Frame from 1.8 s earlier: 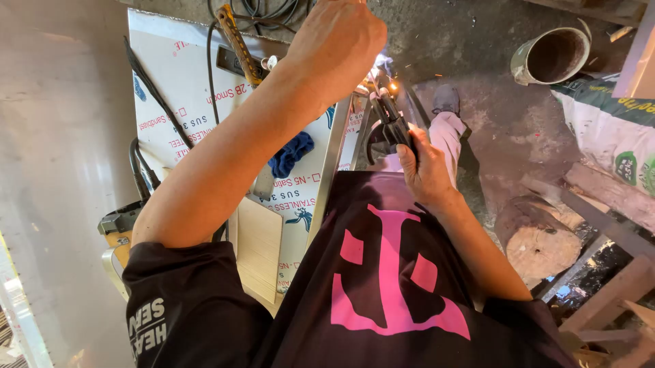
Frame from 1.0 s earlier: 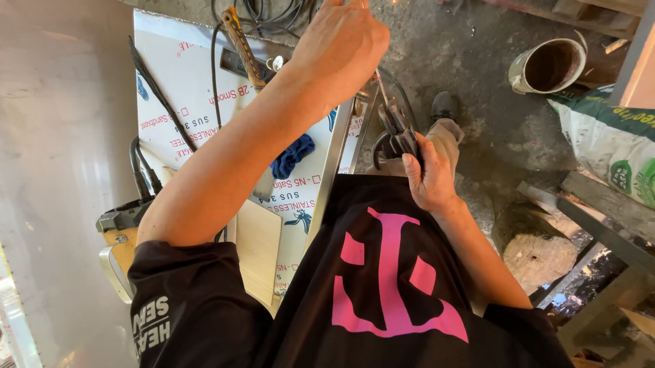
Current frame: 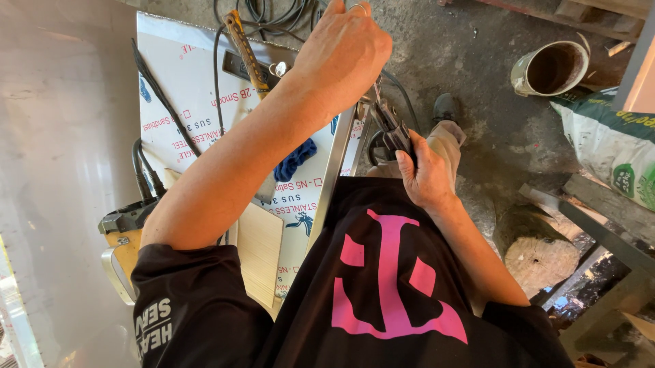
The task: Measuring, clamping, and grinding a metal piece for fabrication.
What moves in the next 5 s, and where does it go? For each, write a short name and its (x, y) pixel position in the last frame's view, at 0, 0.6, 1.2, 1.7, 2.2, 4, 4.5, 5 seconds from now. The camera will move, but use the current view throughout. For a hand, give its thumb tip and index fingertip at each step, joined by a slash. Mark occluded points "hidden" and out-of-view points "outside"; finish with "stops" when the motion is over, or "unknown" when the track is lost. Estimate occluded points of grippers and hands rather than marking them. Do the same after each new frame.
black welding electrode holder: (393, 131) (399, 133) (413, 127) (422, 118) outside hidden hidden hidden
blue cloth: (296, 159) (296, 159) (296, 159) (296, 159) (296, 159) (379, 58) (377, 67) (378, 65)
left hand: (363, 58)/(360, 63) (357, 57)/(356, 64) (355, 52)/(356, 57) (360, 54)/(364, 57) (213, 74)/(203, 69) (403, 94)/(388, 72) (392, 86)/(376, 73) (399, 82)/(377, 76)
right hand: (400, 152)/(406, 131) (405, 154)/(410, 131) (416, 148)/(421, 128) (430, 141)/(433, 121) (448, 20)/outside unknown

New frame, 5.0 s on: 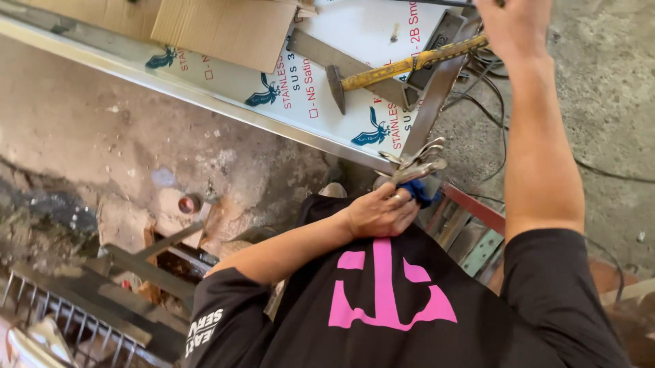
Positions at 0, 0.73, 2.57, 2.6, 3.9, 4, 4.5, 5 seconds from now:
blue cloth: (418, 190) (415, 196) (303, 94) (301, 105) stops
teal angle grinder: hidden hidden (603, 327) (588, 326) (345, 296) (338, 295) (315, 302) (315, 316)
left hand: (404, 219)/(412, 202) (401, 218)/(419, 220) (290, 107)/(284, 100) (285, 109)/(281, 102) (351, 319)/(371, 293) (348, 315)/(368, 291) (329, 314)/(351, 299) (334, 310)/(353, 292)
right hand: outside (473, 215)/(473, 211) (643, 349)/(640, 325) (643, 349)/(640, 325) (412, 301)/(399, 271) (407, 297)/(397, 269) (384, 296)/(385, 269) (379, 285)/(384, 269)

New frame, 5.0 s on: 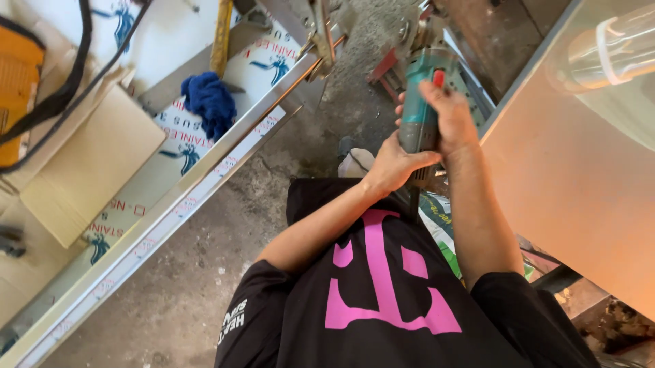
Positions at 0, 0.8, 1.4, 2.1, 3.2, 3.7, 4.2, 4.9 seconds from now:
teal angle grinder: (424, 102) outside outside outside stops
left hand: (436, 156)/(426, 138) (344, 116)/(334, 124) (292, 177)/(286, 183) (293, 110)/(284, 139) (270, 84)/(270, 111) (263, 81)/(274, 107) (264, 84)/(273, 113) (262, 78)/(273, 105)
right hand: (428, 84)/(414, 85) outside outside (444, 133)/(453, 130) (401, 28)/(396, 12) (329, 1)/outside (404, 67)/(415, 68) outside

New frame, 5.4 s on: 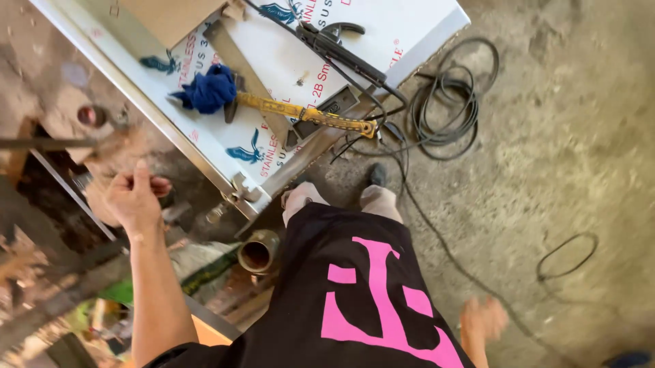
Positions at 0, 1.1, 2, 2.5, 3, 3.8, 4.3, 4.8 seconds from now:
steel try square with black handle: (285, 128) (285, 128) (286, 131) (313, 156) (351, 200) (317, 226) (273, 219) (254, 210)
pointed steel strip: outside outside outside outside outside (311, 202) (296, 180) (276, 185)
yellow-handled hammer: (297, 112) (261, 108) (311, 59) stops
left hand: (146, 162)/(154, 171) (326, 204)/(322, 210) (373, 199)/(370, 201) (369, 305)/(376, 311) outside (333, 238)/(323, 227) (266, 235)/(264, 231) (243, 230)/(230, 228)
right hand: (481, 290)/(487, 290) (312, 123)/(302, 98) (316, 122)/(304, 108) (327, 148)/(326, 146) (397, 169)/(381, 173) (344, 207)/(338, 212) (307, 205)/(306, 195) (273, 203)/(275, 194)

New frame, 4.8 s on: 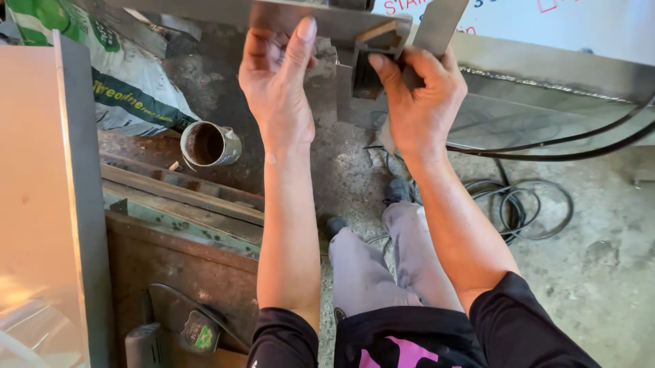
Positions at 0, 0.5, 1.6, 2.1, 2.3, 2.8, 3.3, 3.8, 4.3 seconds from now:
steel try square with black handle: (353, 29) (370, 31) (386, 26) (333, 1) outside (335, 3) (335, 2) (343, 83) outside
pointed steel strip: (440, 26) (446, 32) (467, 5) (394, 1) outside outside outside (524, 19) hidden
left hand: (306, 32)/(285, 11) (313, 15)/(301, 12) (352, 17)/(319, 8) outside outside outside outside (364, 59)/(348, 64) outside
right hand: (374, 61)/(395, 54) (383, 43)/(403, 35) (395, 42)/(417, 31) (397, 110)/(424, 15) (405, 70)/outside (392, 49)/outside (427, 57)/(443, 3) (463, 131)/(490, 63) outside

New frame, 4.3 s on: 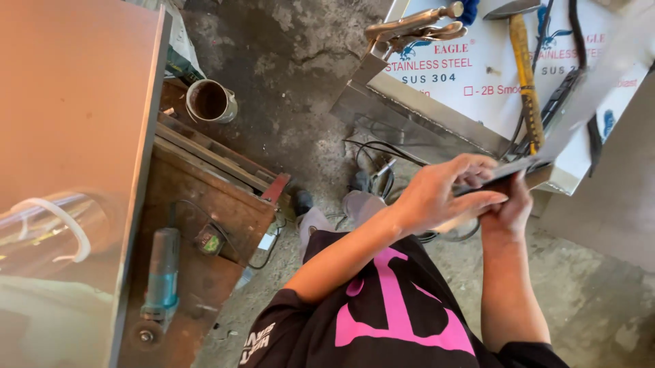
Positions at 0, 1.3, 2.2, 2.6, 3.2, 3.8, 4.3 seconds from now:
teal angle grinder: (161, 284) (177, 290) (407, 202) (403, 223) (368, 183) (363, 166) (363, 163)
steel try square with black handle: (527, 164) (456, 68) hidden hidden hidden hidden hidden
left hand: (485, 199)/(483, 168) (165, 279)/(178, 273) (410, 254)/(397, 213) (397, 272)/(397, 236) (353, 169)/(370, 165) (367, 145)/(368, 164) (365, 140)/(363, 163)
right hand: (520, 163)/(499, 172) (526, 120)/(527, 124) (417, 213)/(424, 186) (421, 209)/(417, 196) (356, 159)/(388, 158) (358, 145)/(387, 143) (362, 140)/(389, 140)

